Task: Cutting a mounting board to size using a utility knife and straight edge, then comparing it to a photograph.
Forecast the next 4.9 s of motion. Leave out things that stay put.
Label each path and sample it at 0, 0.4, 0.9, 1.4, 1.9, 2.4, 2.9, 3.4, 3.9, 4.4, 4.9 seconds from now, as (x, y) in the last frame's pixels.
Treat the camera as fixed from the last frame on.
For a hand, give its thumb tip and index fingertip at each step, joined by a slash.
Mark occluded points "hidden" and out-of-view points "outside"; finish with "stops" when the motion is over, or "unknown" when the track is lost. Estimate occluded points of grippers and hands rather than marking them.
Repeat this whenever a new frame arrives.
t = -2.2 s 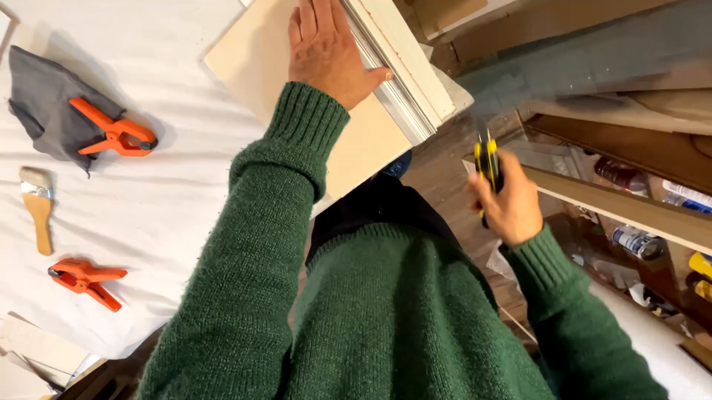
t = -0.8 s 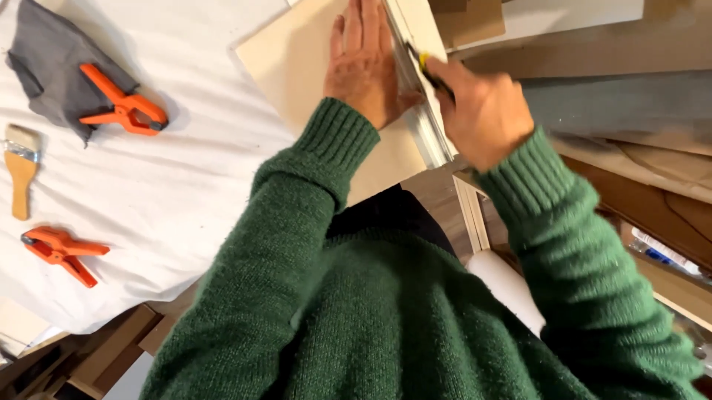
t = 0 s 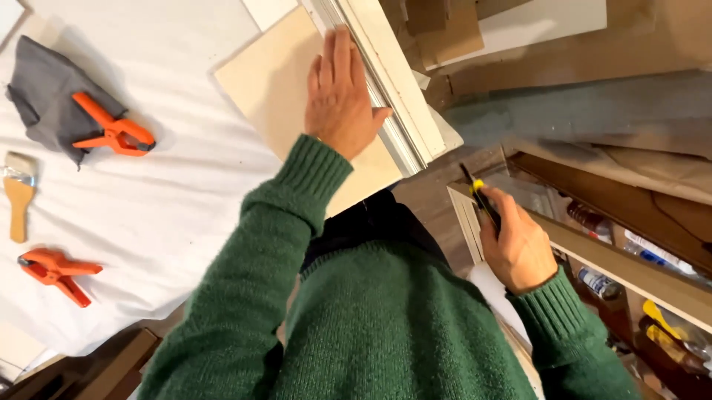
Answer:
yellow and black utility knife: (484, 200) (388, 47) (350, 3) (394, 87) (436, 157) (447, 176) (470, 187) (435, 117) (452, 98) (443, 95) (436, 91)
cream mounting board: (306, 111) (306, 111) (306, 111) (306, 111) (306, 111) (306, 111) (306, 111) (306, 111) (306, 111) (305, 134) (295, 127)
metal straight edge: (370, 83) (370, 83) (370, 83) (370, 83) (370, 83) (370, 83) (370, 83) (370, 83) (370, 83) (356, 84) (348, 83)
left hand: (392, 112)/(346, 43) (402, 131)/(351, 38) (404, 130)/(351, 33) (402, 127)/(347, 40) (404, 124)/(351, 38) (402, 119)/(348, 33) (398, 118)/(344, 31) (396, 112)/(345, 42) (246, 175)/(237, 165) (246, 179)/(261, 176) (235, 170)/(254, 165)
right hand: (485, 222)/(487, 189) (396, 74)/(392, 35) (358, 27)/outside (409, 113)/(396, 81) (446, 182)/(439, 152) (457, 201)/(448, 172) (470, 208)/(473, 178) (427, 137)/(443, 121) (439, 121)/(449, 113) (429, 113)/(442, 107) (422, 113)/(434, 105)

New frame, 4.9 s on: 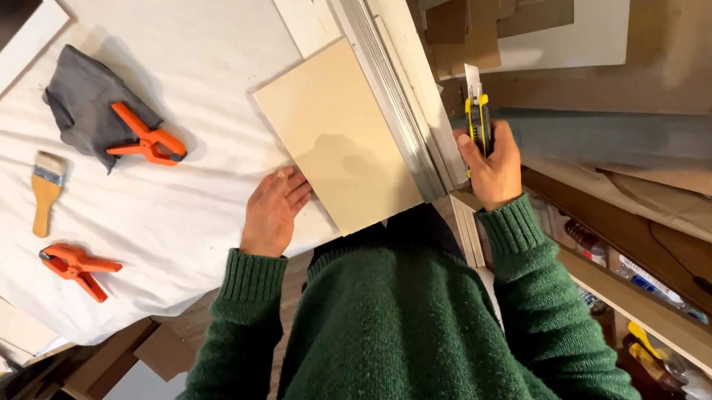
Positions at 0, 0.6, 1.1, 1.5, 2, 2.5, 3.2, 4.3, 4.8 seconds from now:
yellow and black utility knife: (478, 118) (477, 118) (477, 129) (480, 132) (480, 133) (463, 100) (398, 40) (452, 164) (467, 194)
cream mounting board: (339, 138) (345, 131) (348, 128) (349, 126) (349, 125) stops
metal straight edge: (392, 100) (398, 96) (400, 96) (403, 98) (405, 97) (400, 86) stops
left hand: (279, 173)/(294, 170) (283, 168)/(297, 165) (284, 165)/(299, 161) (285, 162)/(300, 159) (287, 160)/(299, 157) (382, 147)/(354, 102) (430, 161)/(395, 69) stops
right hand: (464, 137)/(474, 130) (463, 137)/(474, 127) (462, 147)/(477, 137) (465, 148)/(478, 139) (465, 151)/(478, 141) (457, 120)/(474, 99) (403, 60)/(398, 18) (460, 186)/(453, 157) (473, 215)/(465, 188)

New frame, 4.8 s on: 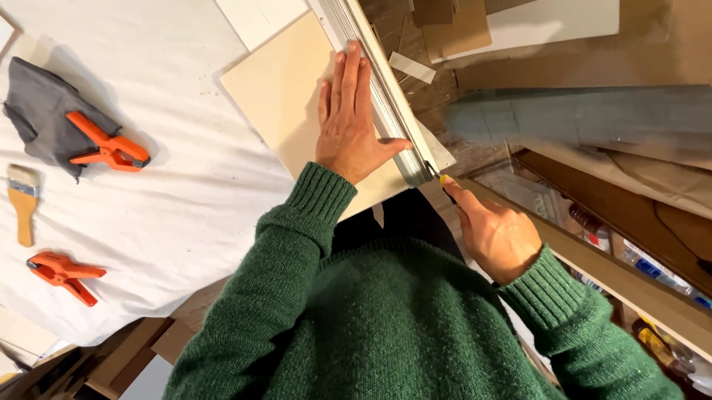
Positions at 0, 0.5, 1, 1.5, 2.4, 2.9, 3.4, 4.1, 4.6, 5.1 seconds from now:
yellow and black utility knife: (448, 187) (445, 186) (449, 191) (489, 222) (449, 78) (209, 173) (181, 193) stops
cream mounting board: (314, 118) (314, 118) (314, 118) (314, 118) (314, 118) (314, 118) (314, 118) (316, 108) (320, 102) (317, 102)
metal straight edge: (373, 87) (373, 87) (373, 87) (373, 87) (373, 87) (373, 87) (373, 87) (362, 64) stops
left hand: (409, 148)/(360, 60) (408, 149)/(358, 58) (409, 145)/(362, 57) (409, 142)/(361, 54) (408, 155)/(360, 63) (232, 175)/(206, 158) (265, 184)/(246, 165) (264, 160)/(266, 150) (307, 159)/(270, 124) (341, 175)/(316, 112)
right hand: (458, 208)/(448, 179) (470, 218)/(446, 177) (472, 222)/(449, 179) (480, 242)/(498, 238) (426, 100)/(448, 96) (369, 156)/(366, 139) (417, 93)/(419, 79) (408, 87)/(410, 77) (414, 82)/(415, 79) (408, 76)/(399, 86)

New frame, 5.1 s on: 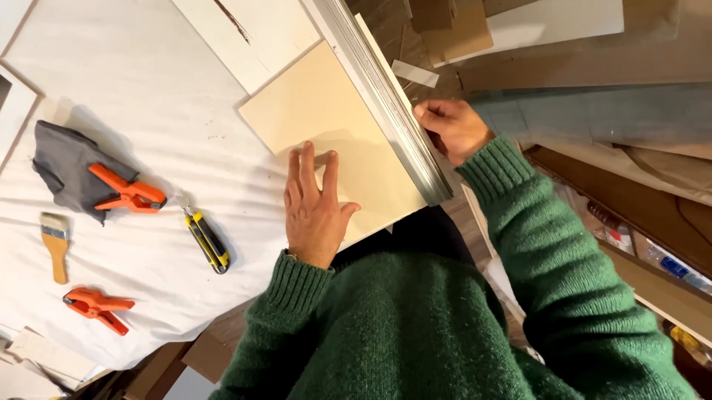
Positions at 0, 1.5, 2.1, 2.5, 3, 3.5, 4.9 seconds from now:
yellow and black utility knife: (205, 237) (205, 237) (205, 237) (205, 237) (205, 237) (205, 237) (515, 202)
left hand: (359, 209)/(331, 154) (355, 210)/(328, 154) (354, 210)/(328, 155) (354, 210)/(327, 155) (356, 210)/(329, 153) (332, 205)/(304, 165) (432, 116)/(424, 99)
right hand: (417, 109)/(408, 118) (423, 141)/(419, 147) (451, 168)/(429, 181) (430, 202)/(418, 190) (412, 182)/(402, 176) (425, 196)/(421, 186) (517, 193)/(508, 187)

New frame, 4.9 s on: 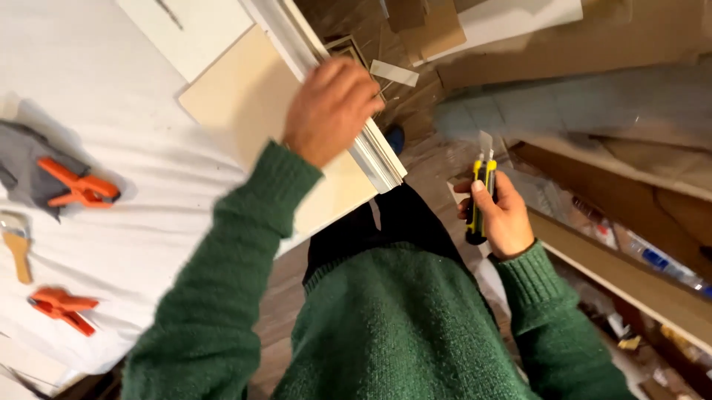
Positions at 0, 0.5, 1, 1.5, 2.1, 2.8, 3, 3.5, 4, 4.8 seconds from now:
yellow and black utility knife: (482, 191) (414, 170) (403, 165) (419, 188) (493, 237) (455, 109) (429, 83) (453, 94) (445, 85) (359, 80)
thin strip of mounting board: (358, 102) (358, 102) (358, 102) (358, 102) (358, 102) (358, 102) (358, 102) (358, 102) (358, 102) (340, 176)
left hand: (381, 104)/(371, 88) (381, 103)/(352, 94) (389, 98)/(358, 91) (388, 87)/(358, 86) (384, 83)/(356, 86) (399, 132)/(381, 113) (386, 205)/(370, 199) (430, 250)/(431, 240) (434, 210)/(431, 196) (420, 202)/(423, 200)
right hand: (478, 181)/(471, 175) (417, 179)/(422, 138) (408, 169)/(404, 129) (432, 189)/(431, 177) (500, 254)/(493, 222) (422, 130)/(435, 121) (396, 117)/(410, 105) (448, 109)/(441, 73) (417, 130)/(423, 124) (326, 144)/(334, 137)

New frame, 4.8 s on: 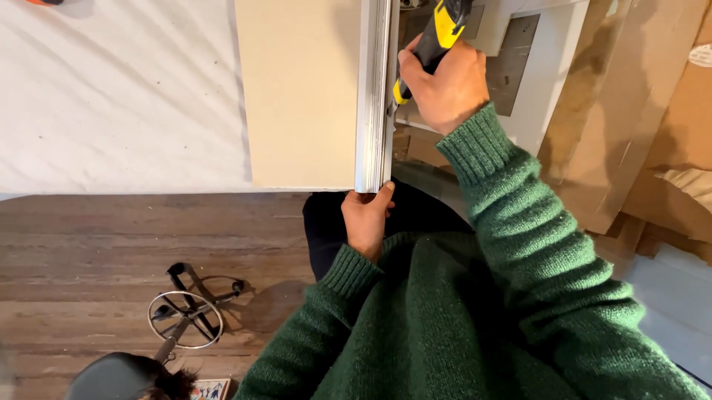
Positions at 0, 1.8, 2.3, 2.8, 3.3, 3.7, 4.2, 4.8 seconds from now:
yellow and black utility knife: (428, 50) hidden hidden hidden (509, 143) (423, 105) (171, 154) (92, 140)
thin strip of mounting board: (393, 89) (392, 74) (393, 109) (408, 125) (428, 198) (73, 228) outside outside
left hand: (390, 184)/(387, 187) (393, 184)/(392, 188) (370, 204)/(368, 214) (396, 225)/(393, 229) (370, 249)/(374, 246) (137, 300)/(141, 293) outside outside

